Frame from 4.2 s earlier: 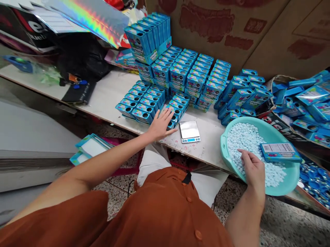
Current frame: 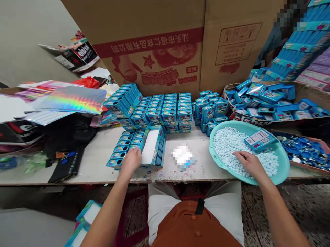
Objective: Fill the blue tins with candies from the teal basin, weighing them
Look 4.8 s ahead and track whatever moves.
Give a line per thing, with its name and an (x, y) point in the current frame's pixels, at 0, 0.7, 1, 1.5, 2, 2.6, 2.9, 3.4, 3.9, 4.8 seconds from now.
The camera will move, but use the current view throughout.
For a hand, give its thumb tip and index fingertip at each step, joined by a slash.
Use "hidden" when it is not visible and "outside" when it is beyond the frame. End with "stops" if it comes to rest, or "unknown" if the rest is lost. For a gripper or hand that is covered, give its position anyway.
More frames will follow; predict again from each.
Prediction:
blue candy tin with round hole: hidden (210, 109) (210, 114) (183, 148) (180, 149) stops
handful of pale candies: hidden hidden hidden hidden hidden hidden hidden (231, 157) (240, 147) (183, 135)
left hand: (138, 150)/(140, 151) (213, 113)/(207, 106) (212, 115)/(208, 110) (185, 151)/(181, 144) (185, 153)/(176, 141) (177, 155)/(170, 146) (176, 155)/(170, 147) (174, 159)/(171, 151) (173, 167)/(171, 159) (173, 168)/(172, 160)
right hand: (235, 154)/(233, 155) (238, 151)/(234, 153) (238, 152)/(234, 153) (236, 152)/(234, 154) (236, 152)/(235, 154) (236, 152)/(236, 155) (236, 152)/(236, 155) (226, 158)/(230, 158) (235, 136)/(241, 144) (183, 125)/(184, 131)

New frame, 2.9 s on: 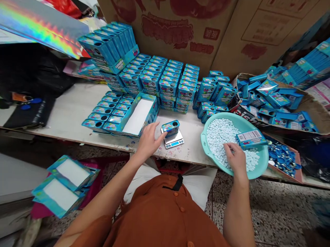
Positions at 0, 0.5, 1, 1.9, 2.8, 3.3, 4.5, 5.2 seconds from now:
handful of pale candies: hidden (219, 148) (232, 142) (178, 115) (176, 115) (199, 119) hidden hidden
left hand: (165, 133)/(161, 123) (162, 136)/(160, 128) (159, 144)/(159, 136) (159, 145)/(159, 137) (158, 145)/(159, 139) (158, 145)/(159, 139) (168, 133)/(168, 125) (157, 136)/(159, 130)
right hand: (226, 145)/(224, 147) (214, 148)/(217, 148) (232, 130)/(235, 139) (182, 103)/(180, 110) (179, 101)/(177, 111) (205, 103)/(200, 116) (215, 149)/(214, 148) (186, 123)/(183, 124)

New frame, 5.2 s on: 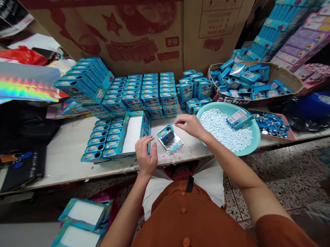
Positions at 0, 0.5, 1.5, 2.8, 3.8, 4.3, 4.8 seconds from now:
blue candy tin with round hole: (166, 134) (166, 134) (166, 134) (166, 132) (161, 125) (125, 113) (127, 112)
left hand: (155, 144)/(155, 139) (150, 149)/(151, 144) (148, 152)/(148, 147) (169, 135)/(164, 124) (161, 128)/(156, 122) (124, 115)/(125, 105) (124, 115)/(128, 106)
right hand: (177, 124)/(175, 126) (190, 116)/(189, 119) (207, 130)/(207, 131) (206, 131)/(204, 128) (216, 139)/(213, 138) (208, 136)/(206, 133) (132, 156)/(137, 148)

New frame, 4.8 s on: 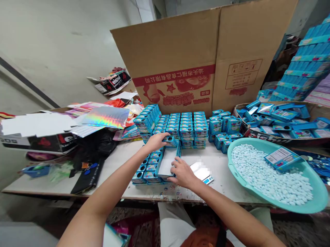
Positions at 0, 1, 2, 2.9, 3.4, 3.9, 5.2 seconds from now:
blue candy tin with round hole: hidden (219, 123) (223, 127) (211, 177) (199, 165) stops
left hand: (167, 143)/(171, 136) (216, 132)/(214, 125) (226, 129)/(220, 123) (215, 182)/(213, 171) (202, 169)/(197, 163) (202, 168)/(195, 159) (198, 181)/(195, 176)
right hand: (168, 181)/(172, 174) (250, 170)/(248, 165) (263, 176)/(260, 174) (223, 178)/(215, 171) (239, 173)/(234, 163) (257, 173)/(253, 166) (248, 175)/(246, 170)

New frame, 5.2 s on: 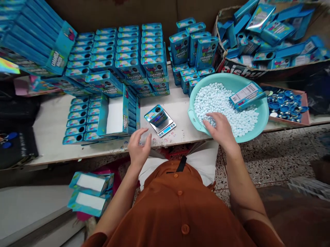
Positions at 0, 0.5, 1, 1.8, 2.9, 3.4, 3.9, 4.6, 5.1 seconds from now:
blue candy tin with round hole: (156, 117) (156, 117) (156, 117) (156, 117) (156, 117) (156, 117) (156, 117) (128, 108) (103, 89)
handful of pale candies: hidden hidden (218, 110) (159, 99) (162, 99) (214, 107) (216, 112) hidden hidden
right hand: (205, 122)/(204, 117) (201, 120)/(202, 121) (215, 97)/(218, 105) (156, 82)/(158, 93) (158, 72)/(164, 92) (215, 87)/(218, 103) (213, 109)/(214, 117) (219, 109)/(218, 110) (141, 128)/(140, 127)

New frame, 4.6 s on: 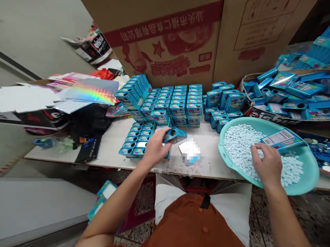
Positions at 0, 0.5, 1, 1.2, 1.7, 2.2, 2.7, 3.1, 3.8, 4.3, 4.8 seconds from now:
blue candy tin with round hole: (175, 135) (160, 120) stops
blue candy tin with round hole: hidden hidden hidden hidden hidden (242, 107) (205, 133) (206, 135) (203, 136) (195, 135) (187, 144)
blue candy tin with round hole: hidden hidden hidden hidden hidden (248, 102) (207, 128) (206, 130) (203, 131) stops
left hand: (173, 140)/(172, 129) (156, 125)/(158, 115) (166, 124)/(166, 109) (195, 123)/(200, 109) (241, 103)/(237, 93) (241, 111)/(246, 99) (207, 137)/(206, 123) (207, 139)/(207, 128) (205, 138)/(197, 128) (196, 138)/(192, 131) (189, 148)/(183, 137)
right hand: (252, 148)/(251, 149) (182, 152)/(180, 152) (198, 155)/(196, 154) (234, 152)/(231, 150) (255, 156)/(249, 156) (256, 156)/(250, 155) (253, 158)/(249, 159) (250, 159)/(246, 161) stops

